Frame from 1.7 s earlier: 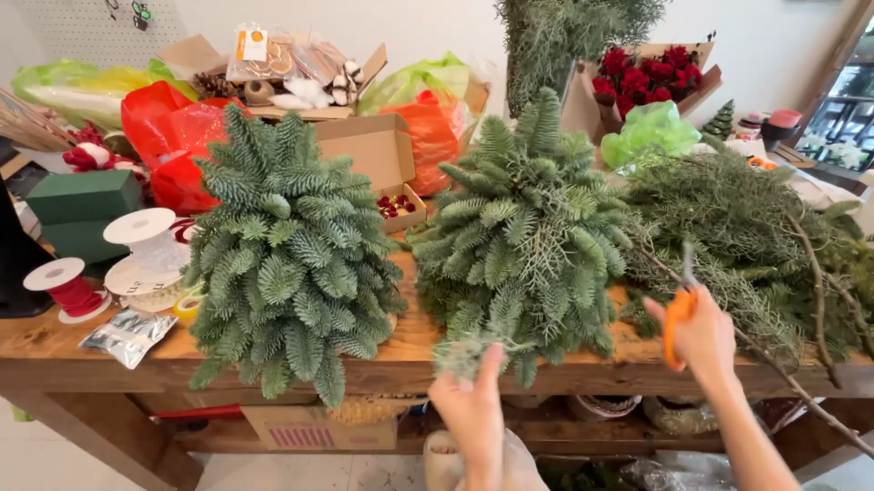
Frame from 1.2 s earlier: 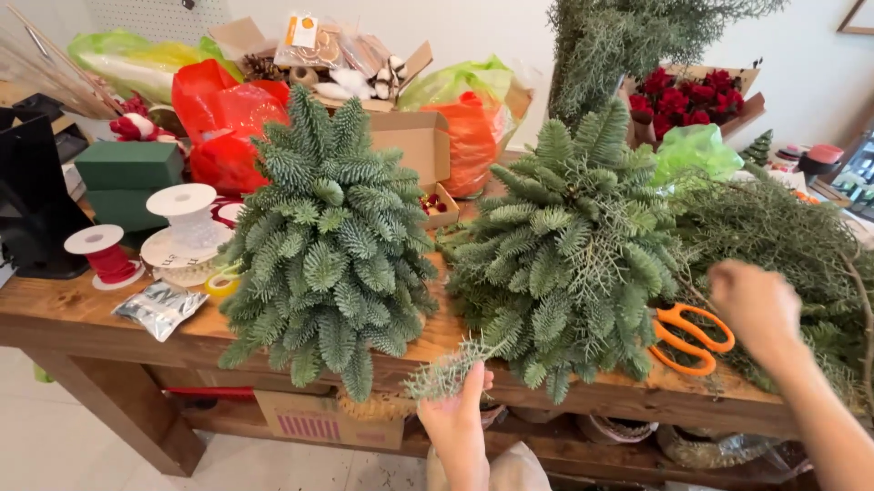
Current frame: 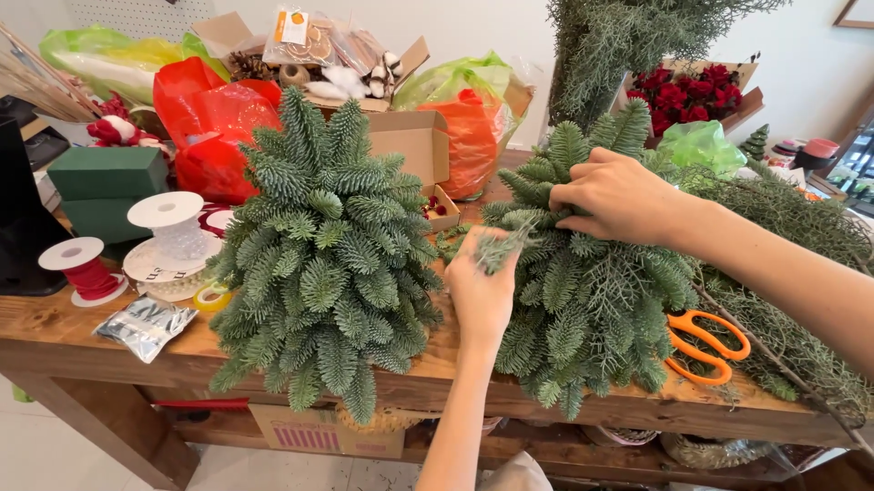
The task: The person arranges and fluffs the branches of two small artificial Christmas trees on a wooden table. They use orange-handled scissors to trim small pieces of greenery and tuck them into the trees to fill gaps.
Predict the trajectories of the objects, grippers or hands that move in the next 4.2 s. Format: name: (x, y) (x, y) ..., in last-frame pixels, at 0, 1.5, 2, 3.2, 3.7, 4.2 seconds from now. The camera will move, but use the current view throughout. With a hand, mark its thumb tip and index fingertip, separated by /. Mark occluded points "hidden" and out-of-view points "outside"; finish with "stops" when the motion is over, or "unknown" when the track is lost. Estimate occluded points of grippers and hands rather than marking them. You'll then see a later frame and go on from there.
wispy grey-green sprig: (503, 245) (548, 248) (539, 245) (549, 238) (540, 251) (540, 251)
left hand: (514, 247)/(510, 238) (535, 268)/(536, 240) (534, 258)/(539, 235) (540, 249)/(538, 225) (529, 253)/(518, 239) (522, 241)/(515, 227)
right hand: (560, 226)/(567, 211) (561, 219)/(567, 205) (563, 215)/(572, 205) (562, 215)/(571, 206) (625, 274)/(613, 245) (755, 286)/(741, 265)

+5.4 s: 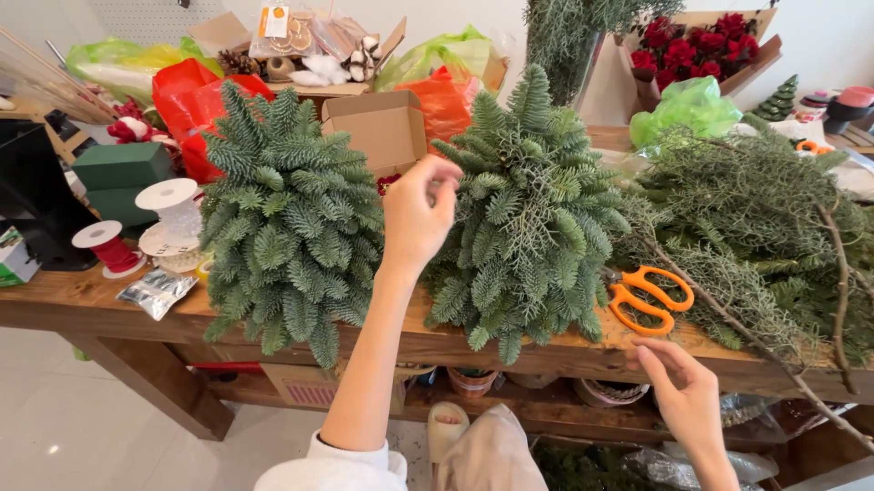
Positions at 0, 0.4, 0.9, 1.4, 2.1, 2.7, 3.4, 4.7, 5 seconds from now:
left hand: (449, 181)/(463, 177) (454, 223)/(459, 210) (469, 233)/(471, 233) (438, 234)/(443, 223) (452, 202)/(454, 199) (456, 196)/(452, 197) (436, 209)/(445, 200) (471, 204)/(472, 191) (466, 195)/(470, 191)
right hand: (640, 353)/(630, 342) (639, 369)/(627, 362) (628, 370)/(615, 365) (635, 374)/(624, 369) (635, 375)/(624, 371) (630, 378)/(620, 372) (642, 381)/(633, 377) (470, 224)/(480, 212) (473, 224)/(471, 214)

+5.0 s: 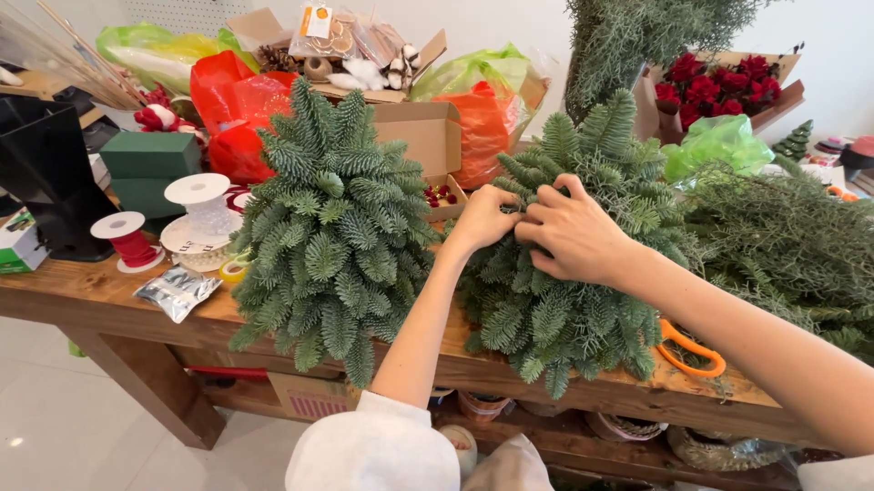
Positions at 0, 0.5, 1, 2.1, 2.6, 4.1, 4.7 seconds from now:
wispy grey-green sprig: hidden (470, 226) (428, 306) (479, 321) (537, 308) hidden (540, 382)
left hand: (517, 218)/(521, 214) (469, 234)/(464, 230) (421, 305)/(408, 306) (482, 316)/(480, 313) (538, 302)/(538, 298) (520, 295)/(531, 307) (532, 364)/(534, 371)
right hand: (533, 251)/(532, 240) (559, 242)/(551, 238) (507, 279)/(525, 258) (550, 355)/(548, 305) (575, 341)/(571, 305) outside/(815, 471) (673, 466)/(662, 427)

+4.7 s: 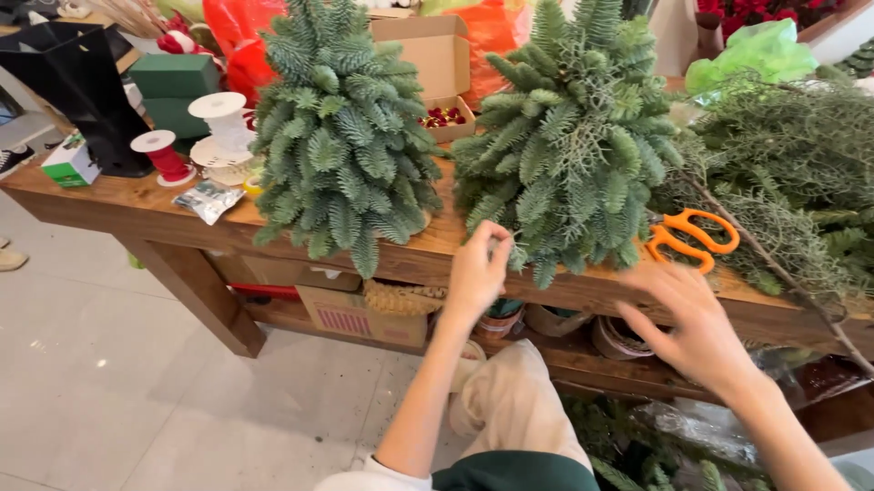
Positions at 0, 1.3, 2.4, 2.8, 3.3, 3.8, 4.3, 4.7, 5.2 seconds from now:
wispy grey-green sprig: (515, 254) hidden hidden hidden hidden hidden hidden (515, 204) (515, 204)
left hand: (508, 238)/(510, 246) (513, 186)/(514, 188) (514, 210)/(530, 212) (512, 196)/(517, 199) (517, 195)/(524, 197) (512, 182)/(527, 197) (515, 180)/(518, 188) (473, 198)/(475, 189) (501, 192)/(502, 188)
right hand: (622, 314)/(617, 283) (540, 240)/(539, 223) (587, 224)/(586, 208) (719, 273)/(726, 260) (744, 307)/(754, 290) (574, 274)/(550, 281) (563, 267)/(554, 264) (560, 262)/(545, 277) (578, 272)/(584, 302)

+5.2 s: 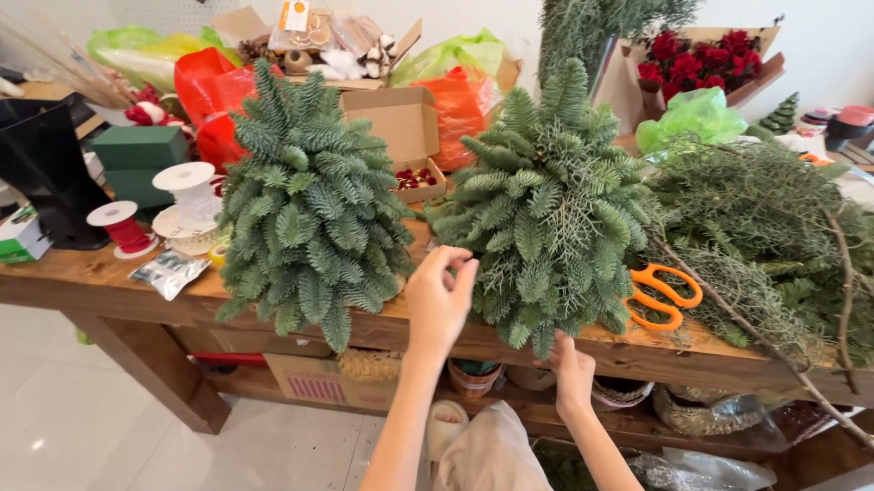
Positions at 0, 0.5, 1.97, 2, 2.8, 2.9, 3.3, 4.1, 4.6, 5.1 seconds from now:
small fir tree with wispy grey-green sprigs: (544, 213) (544, 213) (544, 213) (544, 213) (544, 213) (544, 213) (544, 213) (572, 226) (562, 233) (551, 237)
left hand: (475, 263)/(476, 258) (494, 310)/(497, 298) (587, 471)/(603, 479) (587, 471)/(603, 478) (588, 473)/(606, 480) (586, 473)/(602, 479) (584, 476)/(601, 482) (519, 333)/(518, 331) (530, 331)/(543, 336) (544, 354)/(550, 356)
right hand: (557, 334)/(566, 365) (562, 336)/(563, 364) (640, 203)/(627, 191) (643, 200)/(632, 189) (573, 238)/(573, 191) (573, 225)/(565, 194) (642, 237)/(637, 224) (629, 357)/(629, 334) (613, 342)/(622, 331) (631, 338)/(629, 332)

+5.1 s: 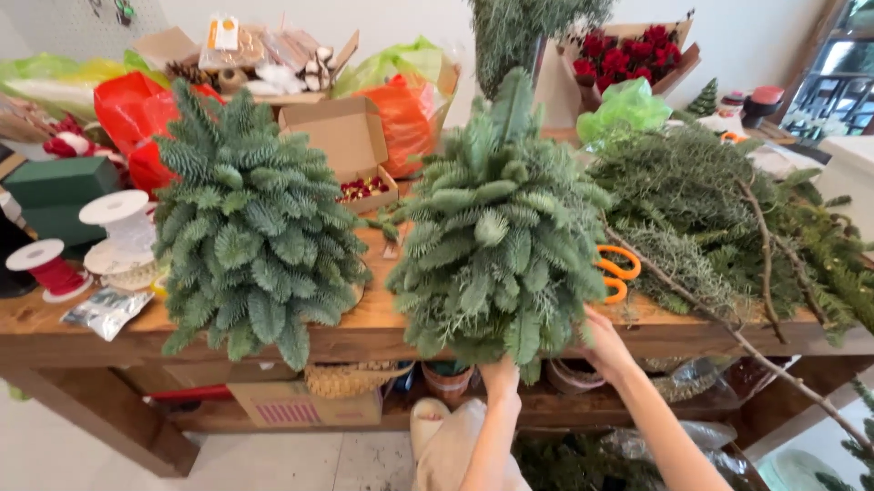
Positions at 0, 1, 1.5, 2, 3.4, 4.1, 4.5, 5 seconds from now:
orange-handled scissors: (615, 271) (615, 271) (615, 271) (615, 271) (632, 237) (622, 238) (663, 314) (649, 394)
small fir tree with wispy grey-green sprigs: (500, 232) (501, 231) (498, 234) (459, 215) stops
wispy grey-green sprig: hidden hidden hidden hidden (579, 207) (585, 173) (584, 286) (566, 357)
left hand: (506, 347)/(512, 349) (488, 348)/(481, 350) (480, 343)/(467, 345) (464, 323)/(461, 326) (554, 212)/(562, 208) (592, 198)/(607, 193) (563, 319)/(593, 311) (582, 378)/(568, 370)
right hand: (582, 321)/(582, 316) (573, 310)/(564, 313) (573, 309)/(564, 311) (539, 308)/(537, 300) (622, 212)/(611, 243) (602, 230)/(606, 246) (654, 309)/(637, 299) (606, 384)/(631, 374)

